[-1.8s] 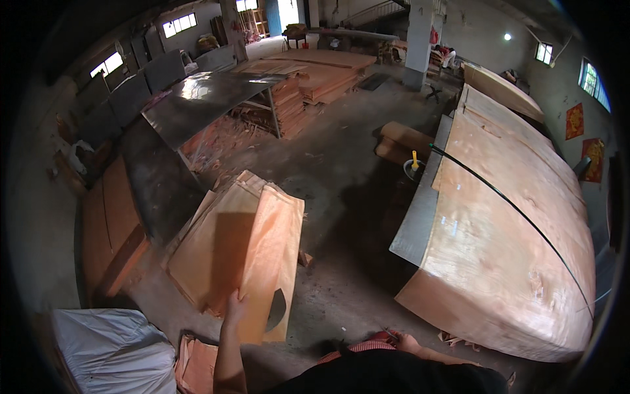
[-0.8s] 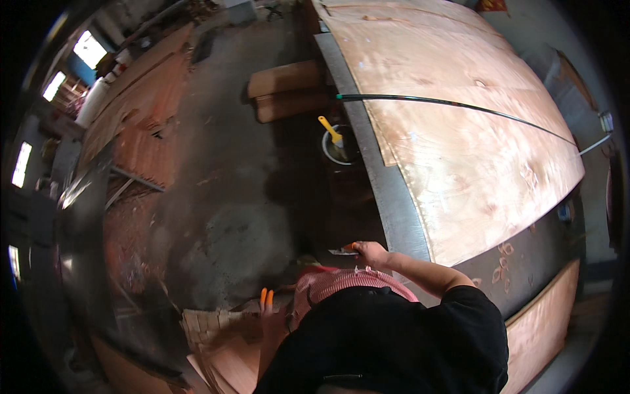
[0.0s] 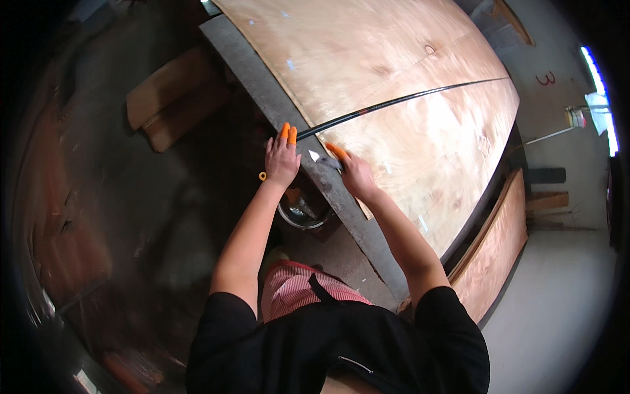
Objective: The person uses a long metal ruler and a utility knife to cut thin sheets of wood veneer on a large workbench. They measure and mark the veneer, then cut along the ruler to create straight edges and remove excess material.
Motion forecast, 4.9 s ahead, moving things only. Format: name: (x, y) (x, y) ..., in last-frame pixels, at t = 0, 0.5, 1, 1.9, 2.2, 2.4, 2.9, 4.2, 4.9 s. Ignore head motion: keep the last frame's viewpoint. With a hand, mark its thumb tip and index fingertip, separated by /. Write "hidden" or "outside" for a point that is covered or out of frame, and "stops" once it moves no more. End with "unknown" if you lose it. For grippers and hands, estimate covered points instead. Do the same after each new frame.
utility knife: (328, 162) (360, 159) (444, 250) (422, 237) (436, 248) (450, 257) (468, 317) (470, 369) (469, 367)
long black rod with a green cap: (399, 99) (426, 156) (425, 141) (445, 151) (450, 154) (454, 159) (488, 233) (438, 360) (443, 366)
large veneer sheet with a patched knot: (433, 148) (432, 146) (448, 157) (470, 163) (472, 165) (474, 165) (487, 209) (487, 285) (481, 295)
left hand: (301, 148)/(295, 131) (333, 258)/(325, 259) (364, 261)/(362, 260) (402, 270)/(401, 256) (370, 257)/(366, 253) (371, 261)/(367, 256) (410, 307)/(406, 300) (439, 321)/(439, 321) (447, 327)/(447, 327)
right hand: (345, 165)/(331, 145) (363, 163)/(364, 162) (436, 256)/(436, 249) (416, 240)/(414, 236) (427, 249)/(421, 246) (442, 257)/(437, 259) (461, 315)/(460, 317) (466, 368)/(464, 371) (466, 366)/(464, 369)

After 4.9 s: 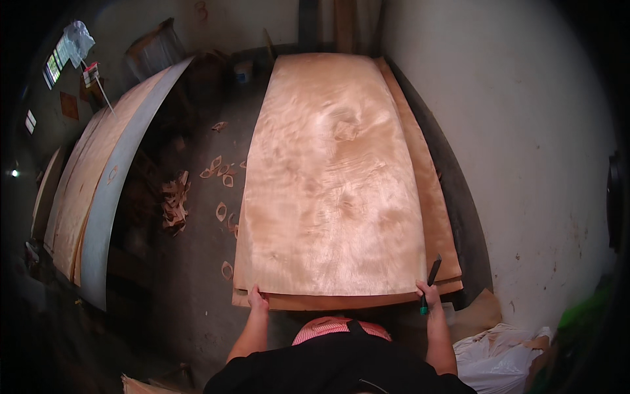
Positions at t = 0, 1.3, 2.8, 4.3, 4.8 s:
utility knife: (434, 272) (434, 265) (414, 276) hidden hidden
long black rod with a green cap: (424, 300) (435, 289) (413, 297) (425, 305) (461, 308)
large veneer sheet with a patched knot: (335, 172) (332, 222) (314, 233) (344, 220) (369, 213)
left hand: (257, 284)/(258, 283) (282, 288)/(288, 287) (262, 296)/(266, 298) (276, 295)/(283, 301) (281, 283)/(283, 289)
right hand: (418, 281)/(420, 290) (428, 270)/(432, 269) (406, 281)/(410, 280) (418, 312)/(423, 315) (458, 324)/(463, 326)

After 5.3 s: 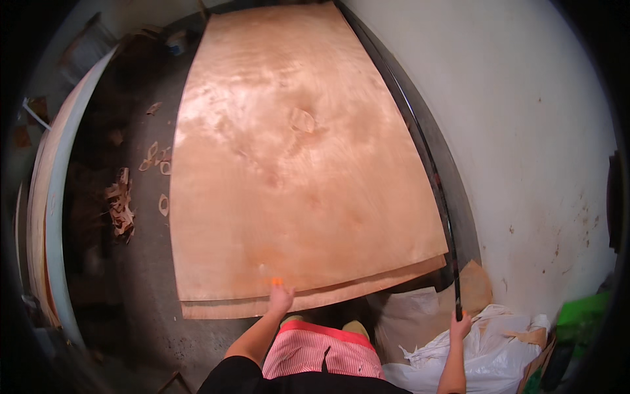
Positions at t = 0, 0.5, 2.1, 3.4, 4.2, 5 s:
long black rod with a green cap: (433, 172) (330, 169) (177, 177) (71, 171) (67, 180) (77, 180)
large veneer sheet with a patched knot: (300, 163) (46, 195) stops
large veneer sheet with an oval hole: hidden (39, 213) (39, 213) (39, 213) (50, 252) (52, 246)
left hand: (294, 288)/(281, 281) (216, 321)/(215, 323) (142, 360)/(145, 359) (55, 335)/(57, 333) (54, 324)/(58, 326) (63, 326)/(65, 325)
right hand: (454, 312)/(460, 315) (358, 353)/(363, 348) (156, 295)/(159, 298) (69, 257)/(70, 258) (65, 264)/(65, 264) (68, 264)/(69, 263)

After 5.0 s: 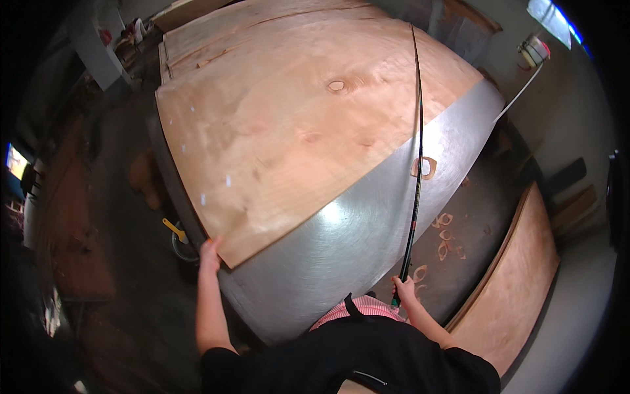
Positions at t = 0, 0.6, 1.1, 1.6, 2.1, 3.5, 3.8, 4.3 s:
utility knife: hidden (415, 271) (398, 255) (448, 198) (455, 165) (471, 138) (482, 166) (492, 198)
long black rod with a green cap: (420, 163) (415, 151) (351, 146) (335, 122) stops
large veneer sheet with an oval hole: (310, 128) (335, 151) (352, 137) (352, 137) (352, 137) (364, 137) (377, 158) (371, 174)
left hand: (219, 238)/(221, 235) (294, 307)/(292, 309) (362, 251)/(361, 254) (396, 206)/(396, 204) (438, 188)/(438, 200) (429, 205)/(426, 207) (432, 238)/(433, 238) (448, 265)/(449, 264)
right hand: (394, 277)/(396, 279) (404, 273)/(401, 277) (401, 263)/(400, 252) (451, 207)/(453, 201) (458, 173)/(457, 162) (467, 130)/(467, 135) (478, 158)/(479, 163) (486, 190)/(485, 192)

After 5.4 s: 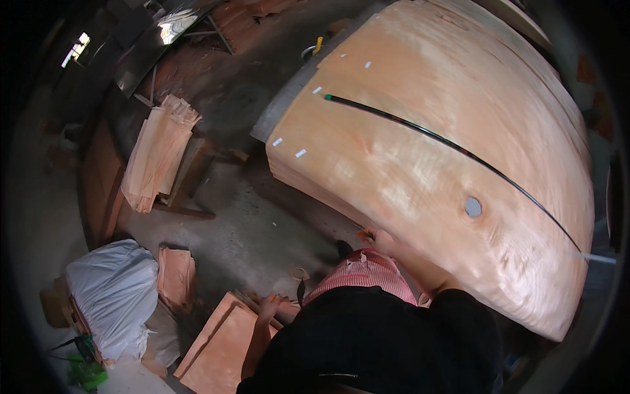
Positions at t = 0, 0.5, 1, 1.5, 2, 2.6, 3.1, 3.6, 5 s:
utility knife: (368, 234) (318, 129) (316, 130) (307, 135) (335, 104) (340, 33) (398, 28) (420, 34) (416, 19)
large veneer sheet with a round knot and tape tabs: (453, 89) (453, 89) (453, 89) (453, 89) (453, 89) (453, 89) (453, 89) (453, 89) (455, 26)
left hand: (279, 295)/(282, 297) (241, 270)/(243, 273) (192, 159)/(197, 161) (213, 104)/(217, 107) (231, 81)/(233, 84) (285, 30)/(283, 34) (318, 12)/(315, 16) (370, 4)/(369, 7) (411, 12)/(406, 16)
right hand: (368, 239)/(362, 235) (314, 128)/(310, 124) (320, 130)/(319, 119) (312, 135)/(314, 126) (331, 103)/(332, 106) (337, 35)/(338, 35) (395, 27)/(395, 28) (421, 32)/(426, 34) (417, 18)/(422, 21)

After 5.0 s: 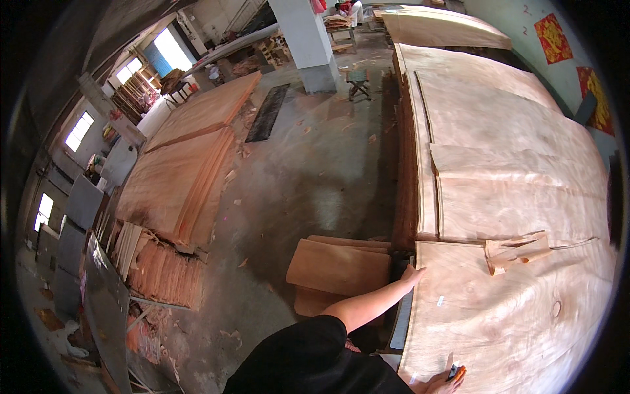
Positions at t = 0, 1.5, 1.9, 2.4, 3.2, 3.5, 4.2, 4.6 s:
utility knife: (452, 374) (452, 370) (449, 372) (450, 371) (449, 372) (447, 371) (449, 371) outside
large veneer sheet with a round knot and tape tabs: (517, 315) (508, 321) (507, 328) (507, 330) (502, 323) stops
curled veneer scrap strip: (516, 252) (516, 252) (516, 252) (516, 252) (516, 252) (516, 252) (515, 279) outside
left hand: (428, 269)/(414, 269) (431, 264)/(432, 263) (436, 272)/(443, 266) (448, 278)/(449, 265) (441, 257)/(436, 239) (481, 277)/(486, 254) (485, 294)/(493, 289) outside
right hand: (454, 370)/(462, 369) (453, 370)/(463, 365) (449, 375)/(462, 367) (450, 374)/(462, 366) (449, 374)/(462, 366) (447, 375)/(460, 368) (449, 376)/(462, 368) outside

